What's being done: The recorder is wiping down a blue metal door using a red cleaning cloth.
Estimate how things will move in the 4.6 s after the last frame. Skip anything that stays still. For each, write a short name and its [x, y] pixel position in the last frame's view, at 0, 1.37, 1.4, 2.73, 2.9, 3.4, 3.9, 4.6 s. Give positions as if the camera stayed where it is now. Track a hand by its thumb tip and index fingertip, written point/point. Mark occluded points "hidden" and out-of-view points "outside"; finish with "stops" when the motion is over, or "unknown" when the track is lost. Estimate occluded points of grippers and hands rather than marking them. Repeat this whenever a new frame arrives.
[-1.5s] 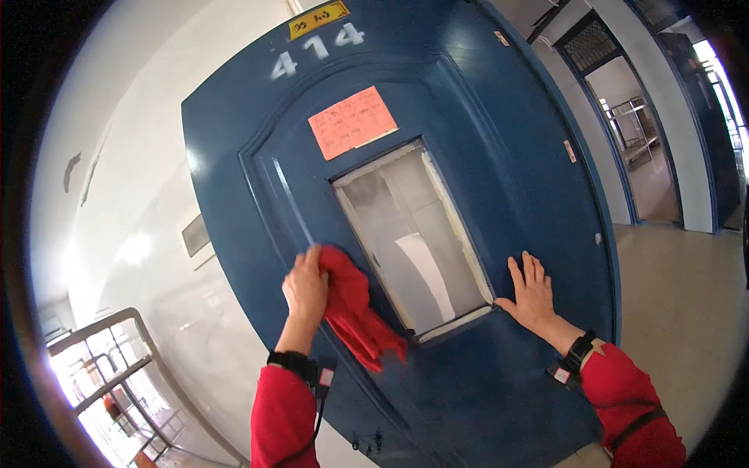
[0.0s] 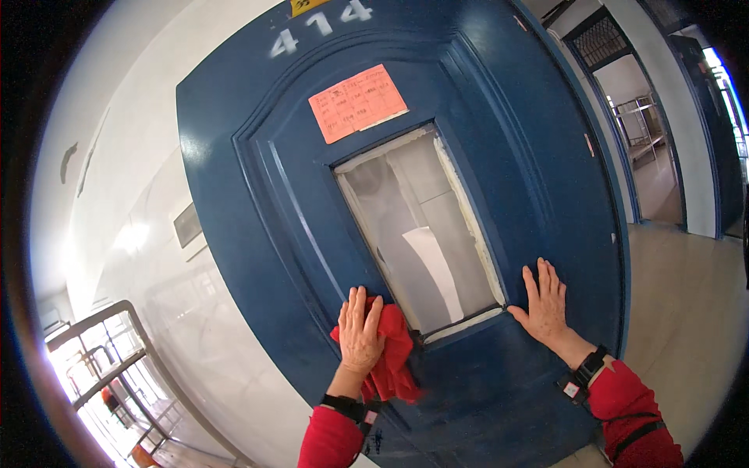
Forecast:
red cleaning cloth: [386, 349] [385, 360] [384, 362] [338, 316] [347, 325] [363, 284] [323, 266] [377, 363]
left hand: [373, 330]/[378, 298] [362, 333]/[350, 306] [366, 342]/[358, 316] [338, 305]/[328, 271] [349, 315]/[343, 281] [369, 271]/[354, 233] [310, 247]/[294, 210] [381, 357]/[371, 332]

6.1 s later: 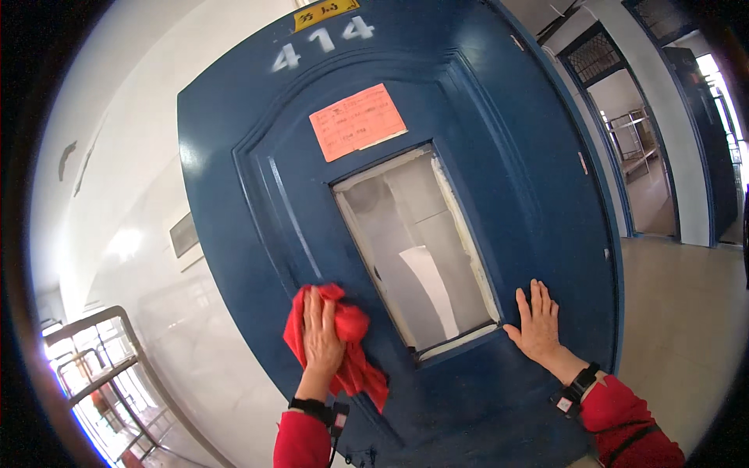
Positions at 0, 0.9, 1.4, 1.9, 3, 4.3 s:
red cleaning cloth: [337, 339] [315, 318] [314, 325] [315, 331] [318, 243] [400, 405]
left hand: [335, 325]/[329, 298] [319, 305]/[288, 272] [319, 315]/[293, 283] [321, 320]/[297, 290] [309, 210]/[290, 179] [410, 406]/[412, 389]
right hand: [508, 328]/[521, 291] [491, 281]/[482, 250] [330, 200]/[330, 157] [329, 208]/[335, 161] [458, 212]/[450, 197] [463, 211]/[454, 195]

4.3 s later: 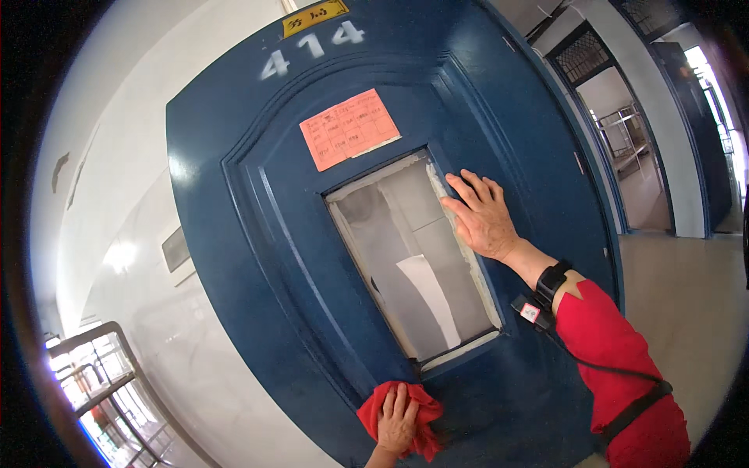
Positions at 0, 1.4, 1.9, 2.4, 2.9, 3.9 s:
red cleaning cloth: [403, 415] [461, 419] [501, 401] [476, 410] [404, 380] [333, 308]
left hand: [413, 416]/[414, 398] [446, 406]/[443, 388] [323, 413]/[298, 393] [327, 424]/[299, 401] [327, 427]/[304, 399] [332, 438]/[313, 409]
right hand: [460, 217]/[451, 202] [454, 419]/[437, 381] [495, 388]/[481, 361] [468, 399]/[452, 372] [390, 363]/[362, 350] [305, 294]/[286, 277]

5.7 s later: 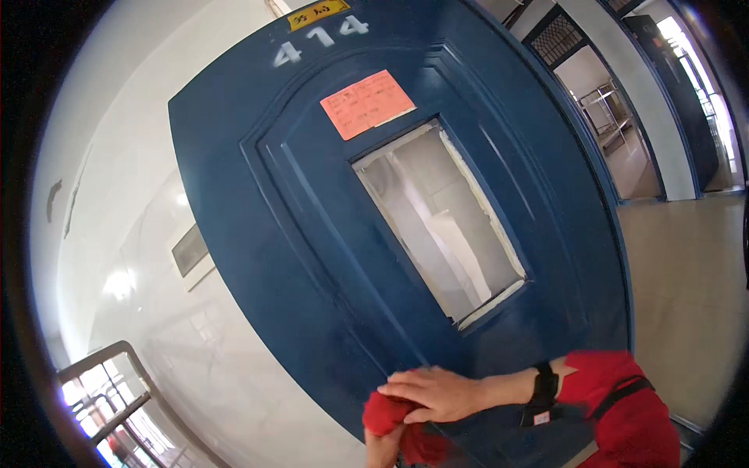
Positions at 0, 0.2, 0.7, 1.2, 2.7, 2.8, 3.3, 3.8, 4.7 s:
red cleaning cloth: [399, 424] [361, 420] [314, 391] [257, 282] [349, 235] [367, 254] [302, 237] [345, 284] [282, 221]
left hand: [406, 419]/[397, 406] [362, 406]/[351, 393] [312, 370]/[300, 363] [263, 274]/[242, 250] [362, 223]/[338, 189] [376, 245]/[362, 208] [319, 227]/[300, 196] [354, 271]/[346, 238] [297, 210]/[282, 184]
right hand: [410, 420]/[385, 391] [413, 355]/[394, 329] [413, 351]/[396, 330] stops

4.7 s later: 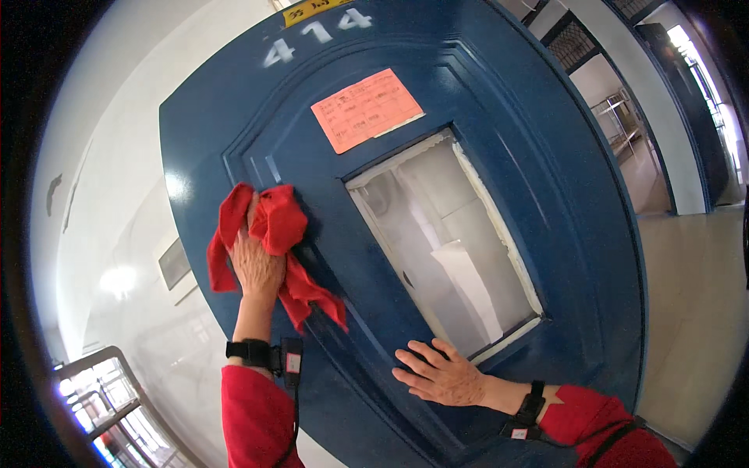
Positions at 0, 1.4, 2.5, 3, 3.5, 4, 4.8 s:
red cleaning cloth: [267, 243] [319, 199] [228, 256] [258, 368] [379, 360] [253, 342] [385, 362]
left hand: [285, 231]/[267, 200] [332, 176]/[308, 139] [230, 246]/[208, 230] [259, 350]/[240, 335] [387, 354]/[384, 323] [258, 321]/[230, 305] [392, 354]/[371, 324]
right hand: [414, 394]/[398, 373] [413, 395]/[398, 377] [420, 396]/[402, 383] [423, 396]/[411, 385] [439, 406]/[427, 399] [450, 420]/[435, 410] [446, 426]/[437, 414]

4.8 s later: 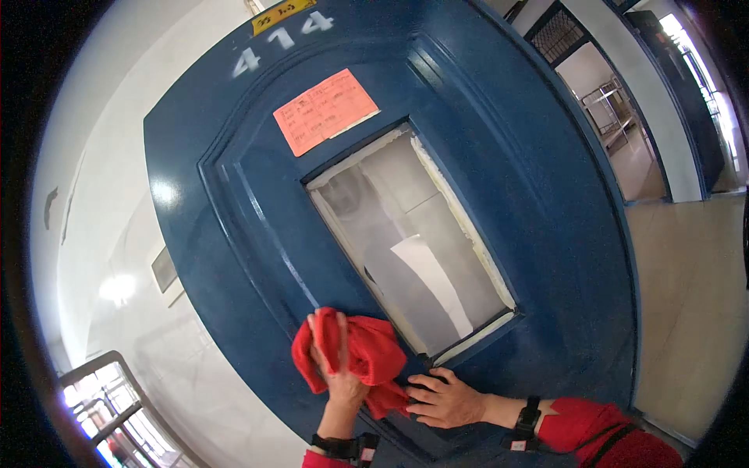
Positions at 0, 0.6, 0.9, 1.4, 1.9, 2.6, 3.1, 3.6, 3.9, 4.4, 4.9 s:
red cleaning cloth: [355, 357] [329, 366] [243, 339] [353, 430] [376, 376] [220, 252] [230, 323] [381, 434] [471, 465] outside outside
left hand: [362, 348]/[340, 319] [337, 358]/[332, 329] [246, 322]/[220, 305] [358, 428]/[353, 405] [373, 364]/[370, 342] [226, 236]/[203, 210] [232, 308]/[208, 290] [394, 430]/[382, 409] outside/[464, 457] outside/[491, 462] outside/[463, 454]
right hand: [421, 421]/[411, 410] [427, 423]/[414, 412] [423, 421]/[414, 411] [424, 421]/[416, 410] [429, 418]/[420, 409] [429, 417]/[418, 409] [425, 417]/[415, 408] [441, 442]/[430, 433] outside outside [558, 417]/[551, 407]

